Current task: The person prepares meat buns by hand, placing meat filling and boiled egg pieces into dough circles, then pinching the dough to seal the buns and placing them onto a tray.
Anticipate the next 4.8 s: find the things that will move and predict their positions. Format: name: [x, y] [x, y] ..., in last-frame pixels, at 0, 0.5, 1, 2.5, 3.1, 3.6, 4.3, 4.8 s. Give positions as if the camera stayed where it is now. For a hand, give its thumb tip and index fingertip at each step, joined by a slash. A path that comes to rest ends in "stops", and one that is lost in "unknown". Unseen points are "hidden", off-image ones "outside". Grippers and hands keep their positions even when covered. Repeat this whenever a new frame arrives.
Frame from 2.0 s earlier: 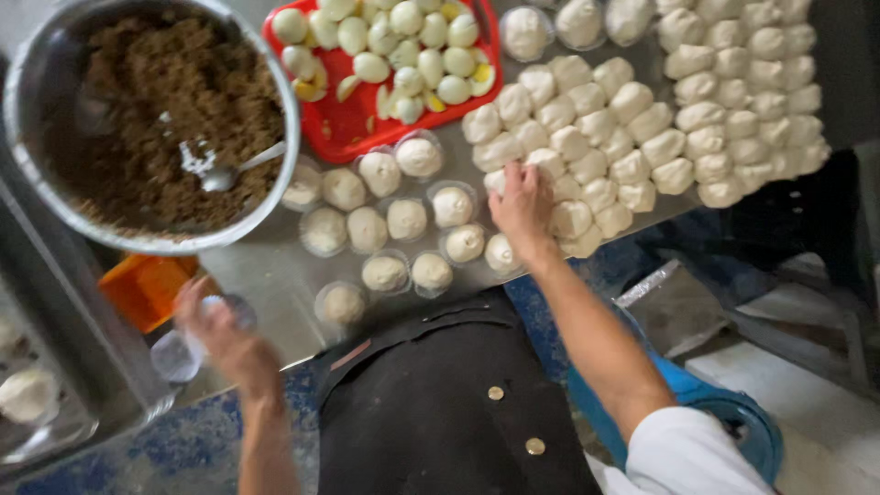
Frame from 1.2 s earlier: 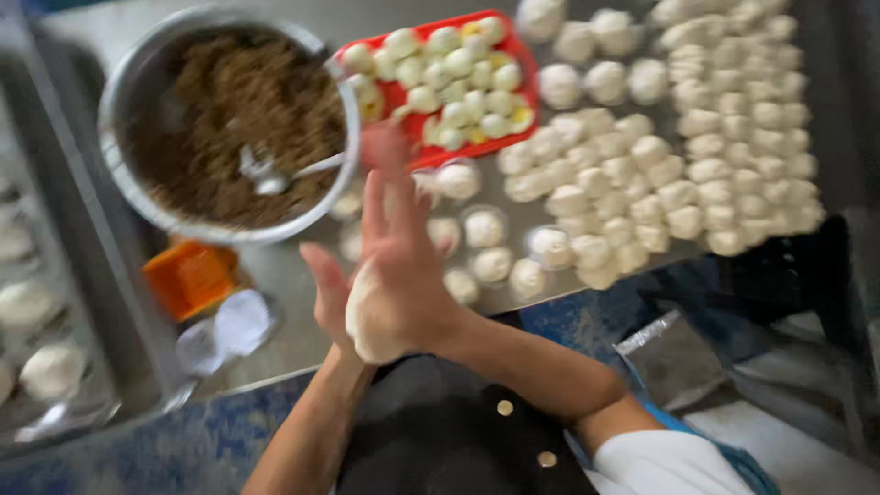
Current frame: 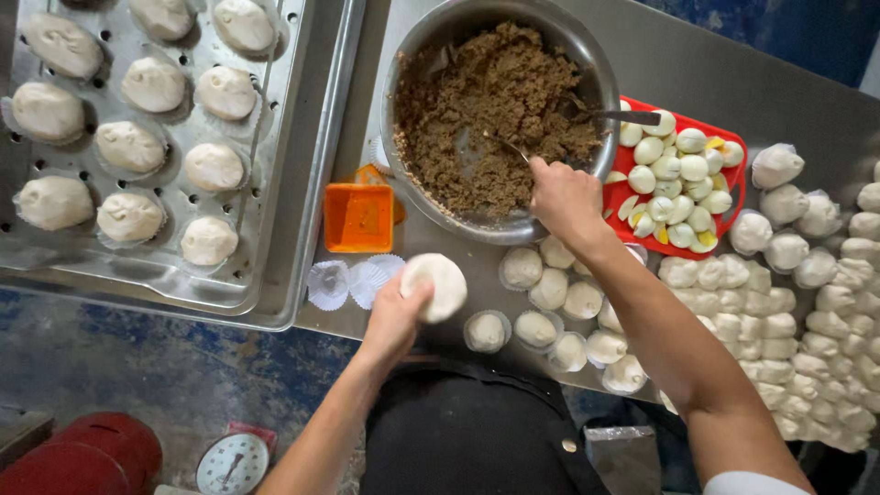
white dough piece (bun): [435, 286] [437, 247] [468, 225] [479, 271] [603, 248] [616, 260] [606, 274] [604, 289]
metal spoon: [514, 148] [489, 218] [515, 213] [559, 189] stops
boiled egg piece: hidden hidden hidden [613, 206] [621, 250] [613, 260] [611, 265] [609, 285]
left hand: [430, 285]/[433, 268] [438, 243]/[443, 231] [449, 205]/[470, 196] [472, 257]/[485, 248] [598, 235]/[606, 225] [623, 269]/[626, 244] [608, 285]/[616, 245] [604, 301]/[618, 261]
right hand: [541, 185]/[541, 178] [510, 229]/[498, 223] [539, 233]/[526, 217] [607, 198]/[614, 194] [626, 266]/[638, 230] [633, 290]/[639, 270] [674, 279]/[678, 263] [635, 311]/[639, 288]

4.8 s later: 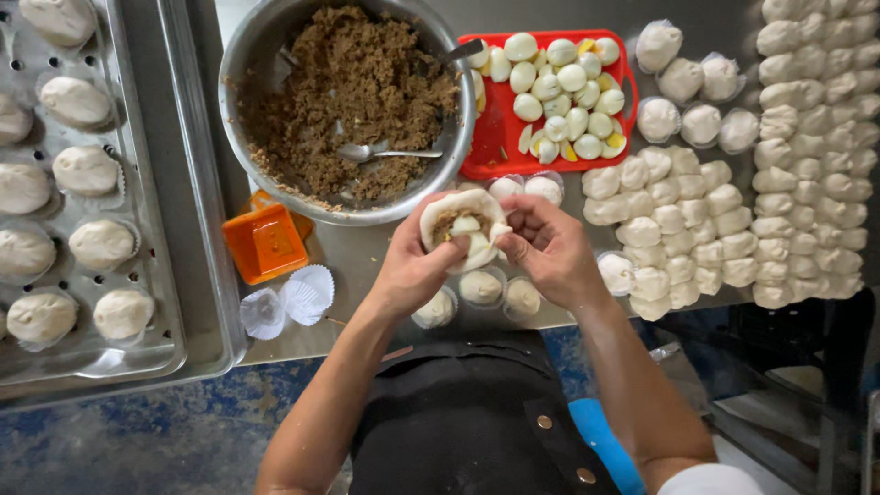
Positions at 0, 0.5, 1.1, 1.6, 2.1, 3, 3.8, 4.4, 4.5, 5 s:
white dough piece (bun): [463, 230] [461, 245] [461, 250] [451, 234] [462, 233] [453, 267] [436, 287] [332, 353] [309, 369] [276, 301]
left hand: [467, 241]/[469, 198] [472, 245]/[475, 215] [453, 250]/[451, 208] [447, 247]/[440, 202] [444, 246]/[449, 210] [432, 260]/[465, 230] [424, 273]/[443, 254] [316, 338]/[342, 321] [305, 347]/[307, 313] [308, 328]/[292, 318]
right hand: [497, 240]/[496, 217] [488, 239]/[491, 227] [480, 247]/[486, 235] [464, 250]/[467, 230] [462, 251]/[466, 221] [474, 264]/[467, 243] [455, 282]/[452, 268] [349, 381]/[326, 332] [331, 380]/[297, 345] [297, 301]/[301, 263]

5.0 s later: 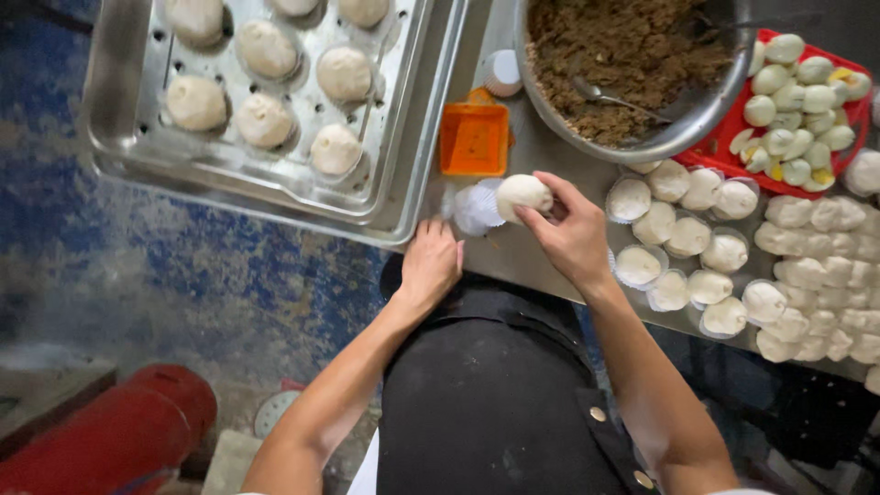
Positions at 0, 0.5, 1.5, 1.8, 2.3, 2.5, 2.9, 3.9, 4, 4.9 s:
white dough piece (bun): [523, 198] [571, 224] [870, 176] outside outside stops
white dough piece (bun): [829, 213] [829, 213] [829, 213] [829, 213] [820, 202] [831, 211] [830, 249] [614, 272] [602, 247] [535, 184]
metal spoon: [615, 100] [615, 100] [615, 100] [615, 100] [615, 100] [615, 100] [615, 100] [615, 100] [609, 110] [628, 156]
white paper liner: [440, 210] [503, 213] [828, 177] [851, 58] [866, 59] [866, 59] hidden hidden hidden hidden
left hand: [465, 244]/[450, 230] [490, 222]/[493, 194] [813, 316]/[800, 304] [778, 265]/[771, 255] [789, 253]/[775, 252] [802, 247]/[789, 249] [778, 157]/[818, 158] [598, 290]/[582, 285] [601, 272]/[587, 271] [524, 183]/[530, 178]
right hand: [518, 209]/[532, 174] [559, 234]/[578, 193] [838, 188]/[871, 180] [856, 61]/outside [770, 217]/[792, 203] [785, 220]/[799, 218] [863, 243]/outside [629, 204]/[623, 201] [620, 126]/[618, 121] [649, 164]/[635, 158]

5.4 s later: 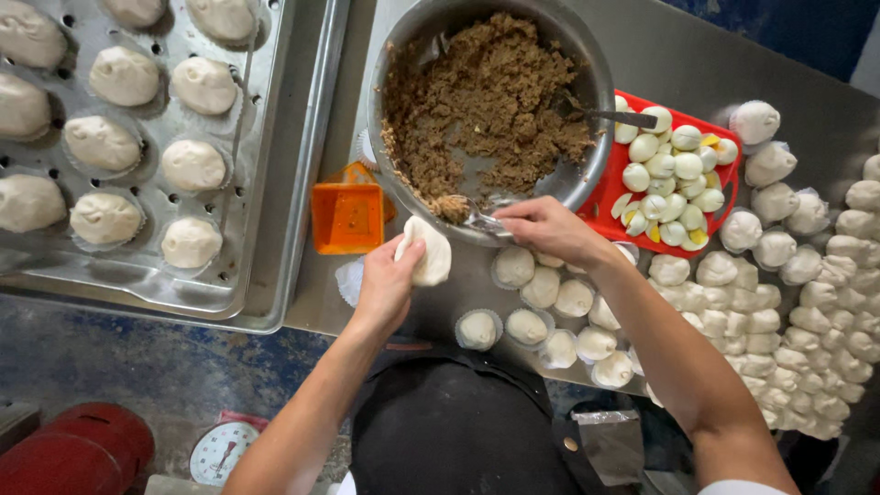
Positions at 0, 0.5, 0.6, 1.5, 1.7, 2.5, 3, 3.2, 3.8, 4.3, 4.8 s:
white dough piece (bun): [426, 252] [437, 183] [419, 185] [456, 184] [456, 191] [473, 205] [491, 215] [489, 219] [460, 248] [435, 287] [446, 284]
metal spoon: [481, 219] [490, 203] [501, 187] [494, 203] [504, 207] [502, 213] [499, 162] stops
boiled egg piece: hidden hidden hidden hidden hidden hidden hidden [667, 158] [562, 235] [468, 266] [481, 278]
left hand: [422, 244]/[433, 236] [421, 160]/[439, 154] [393, 169]/[412, 161] [432, 156]/[455, 148] [440, 171]/[446, 158] [455, 191]/[450, 168] [435, 194]/[446, 178] [439, 200]/[448, 184] [420, 231]/[429, 219] [432, 265]/[434, 257] [448, 263]/[453, 253]
right hand: [505, 224]/[494, 219] [515, 227]/[507, 207] [524, 211]/[516, 197] [513, 245]/[511, 218] [521, 253]/[521, 224] [522, 260]/[523, 229] [600, 194]/[597, 188] [626, 172]/[655, 152] [553, 246]/[563, 220] [465, 275]/[474, 252] [481, 281]/[488, 256]

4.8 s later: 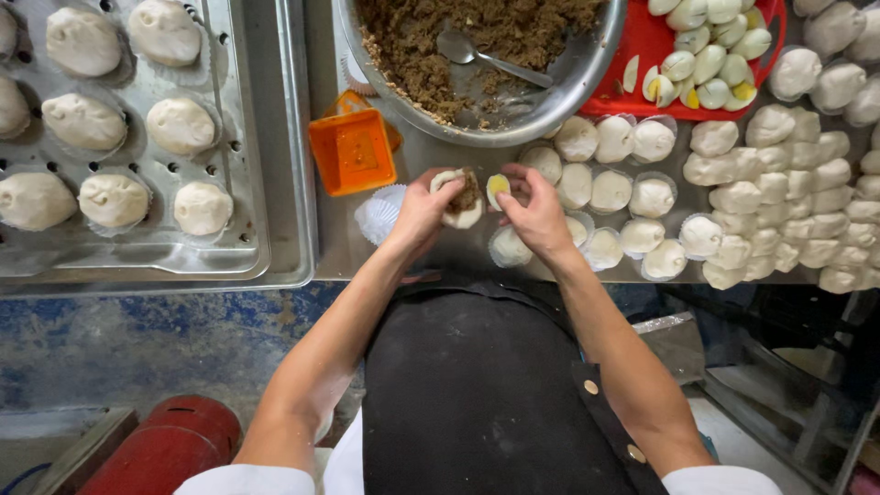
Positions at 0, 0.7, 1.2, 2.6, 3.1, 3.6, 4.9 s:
white dough piece (bun): [458, 198] [484, 206] [471, 190] [495, 184] [516, 203] [533, 200] [539, 187]
boiled egg piece: [498, 190] [486, 199] [469, 184] [489, 182] hidden hidden hidden
left hand: [460, 180]/[465, 170] [493, 203]/[496, 176] [479, 189]/[480, 155] [498, 191]/[504, 146] [518, 202]/[540, 168] [523, 200]/[551, 108] [491, 226]/[532, 126]
right hand: [498, 193]/[503, 165] [507, 227]/[502, 203] [498, 226]/[495, 189] [537, 198]/[546, 172] [539, 213]/[549, 191] [537, 220]/[545, 201] [558, 210]/[567, 189]

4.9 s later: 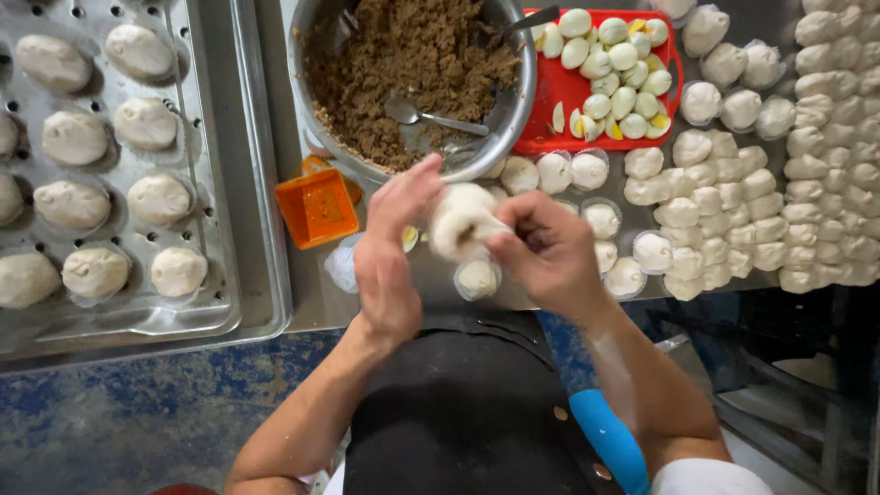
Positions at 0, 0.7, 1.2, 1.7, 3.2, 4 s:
white dough piece (bun): [465, 223] [471, 235] [462, 235] [457, 250] [418, 252] [353, 272]
left hand: [405, 249]/[434, 174] [439, 237]/[483, 190] [456, 229]/[479, 211] [449, 219]/[474, 225] [215, 222]/[231, 174] [330, 301]/[351, 303]
right hand: [482, 239]/[489, 222] [496, 245]/[506, 207] [487, 244]/[491, 222] [469, 256]/[473, 235] [415, 275]/[415, 230] [368, 281]/[345, 268]

